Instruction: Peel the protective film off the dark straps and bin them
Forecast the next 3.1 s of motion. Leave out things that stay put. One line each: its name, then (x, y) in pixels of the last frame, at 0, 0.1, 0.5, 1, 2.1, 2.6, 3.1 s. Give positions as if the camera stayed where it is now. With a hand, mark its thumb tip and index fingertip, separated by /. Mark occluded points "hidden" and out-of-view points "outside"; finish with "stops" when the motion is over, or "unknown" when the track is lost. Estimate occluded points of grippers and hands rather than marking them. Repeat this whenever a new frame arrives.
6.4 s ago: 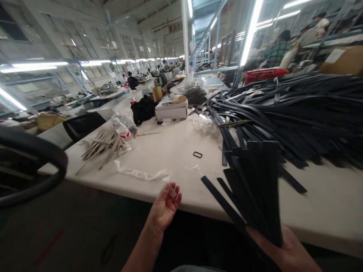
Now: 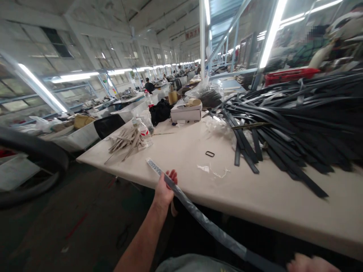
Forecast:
bundle of dark straps: hidden hidden (333, 234) (351, 262) hidden hidden outside
clear plastic film sleeve: (196, 213) (192, 206) (186, 178) (185, 175) (190, 219) (186, 213) (188, 248)
left hand: (163, 172)/(168, 171) (160, 167)/(164, 167) (169, 165)/(159, 157) (203, 205)/(205, 201) (168, 175)/(172, 175) (151, 158)/(155, 159) (189, 172)/(193, 173)

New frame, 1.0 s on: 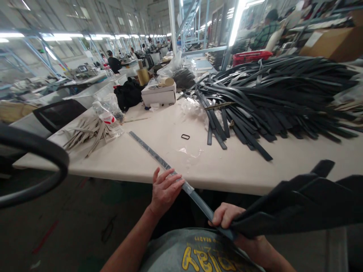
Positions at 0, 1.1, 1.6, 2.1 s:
bundle of dark straps: (289, 208) hidden hidden (322, 215)
clear plastic film sleeve: (162, 162) (171, 201) (168, 195) (168, 231)
left hand: (182, 187)/(183, 183) (146, 165)/(149, 163) (125, 149)/(129, 149) (166, 158)/(171, 158)

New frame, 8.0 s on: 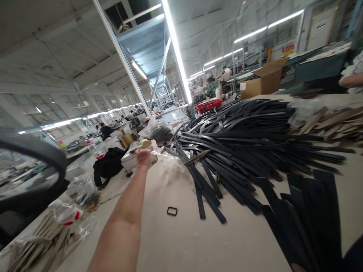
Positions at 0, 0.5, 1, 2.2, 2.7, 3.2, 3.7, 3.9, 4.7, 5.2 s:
clear plastic film sleeve: (164, 159) (137, 209) outside outside outside outside outside outside outside hidden

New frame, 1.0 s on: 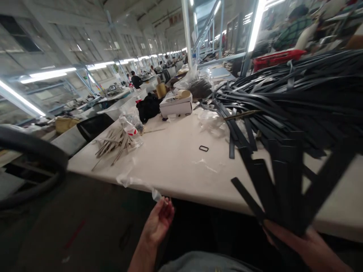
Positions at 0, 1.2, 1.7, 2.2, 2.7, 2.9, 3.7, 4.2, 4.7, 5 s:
bundle of dark straps: (286, 200) (198, 250) (194, 250) (189, 216) (177, 207) (183, 210) (185, 217) (179, 213) (179, 212) (181, 211)
clear plastic film sleeve: (138, 184) (166, 195) (165, 198) (165, 210) (163, 216) (161, 218) (163, 217) hidden hidden hidden
left hand: (164, 203)/(163, 202) (177, 198)/(181, 203) (177, 203)/(179, 206) (185, 218)/(186, 221) (176, 223)/(179, 226) (172, 222)/(175, 225) (180, 223)/(181, 226) (184, 223)/(185, 223) (184, 220)/(185, 221) (185, 218)/(187, 221)
right hand: (258, 221)/(264, 236) (220, 243)/(216, 241) (219, 245)/(214, 243) (201, 241)/(205, 244) (186, 237)/(194, 243) (189, 237)/(198, 241) (193, 231)/(198, 238) (189, 226)/(195, 233) (191, 226)/(196, 232) (191, 224)/(197, 231)

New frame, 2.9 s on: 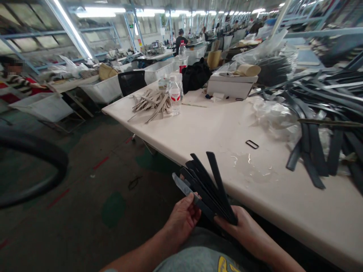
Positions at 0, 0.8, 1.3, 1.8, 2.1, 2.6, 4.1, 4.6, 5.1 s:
bundle of dark straps: (211, 190) (209, 196) (202, 190) (203, 189) (205, 189) (211, 195) (261, 191) (258, 215) (331, 222)
clear plastic film sleeve: (183, 186) (184, 186) hidden hidden hidden (182, 182) (208, 201) (202, 199) (173, 199)
left hand: (193, 194)/(195, 198) (199, 199)/(200, 201) (204, 200)/(204, 201) (205, 198)/(205, 200) (209, 198)/(208, 201) (208, 197)/(206, 200) (207, 196)/(213, 198) (187, 182)/(192, 182) (167, 159)/(168, 155)
right hand: (212, 215)/(220, 222) (216, 212)/(218, 220) (211, 206)/(214, 214) (213, 207)/(215, 213) (215, 205)/(217, 213) (219, 209)/(221, 217) (229, 208)/(224, 202) (235, 224)/(230, 223) (275, 228)/(258, 229)

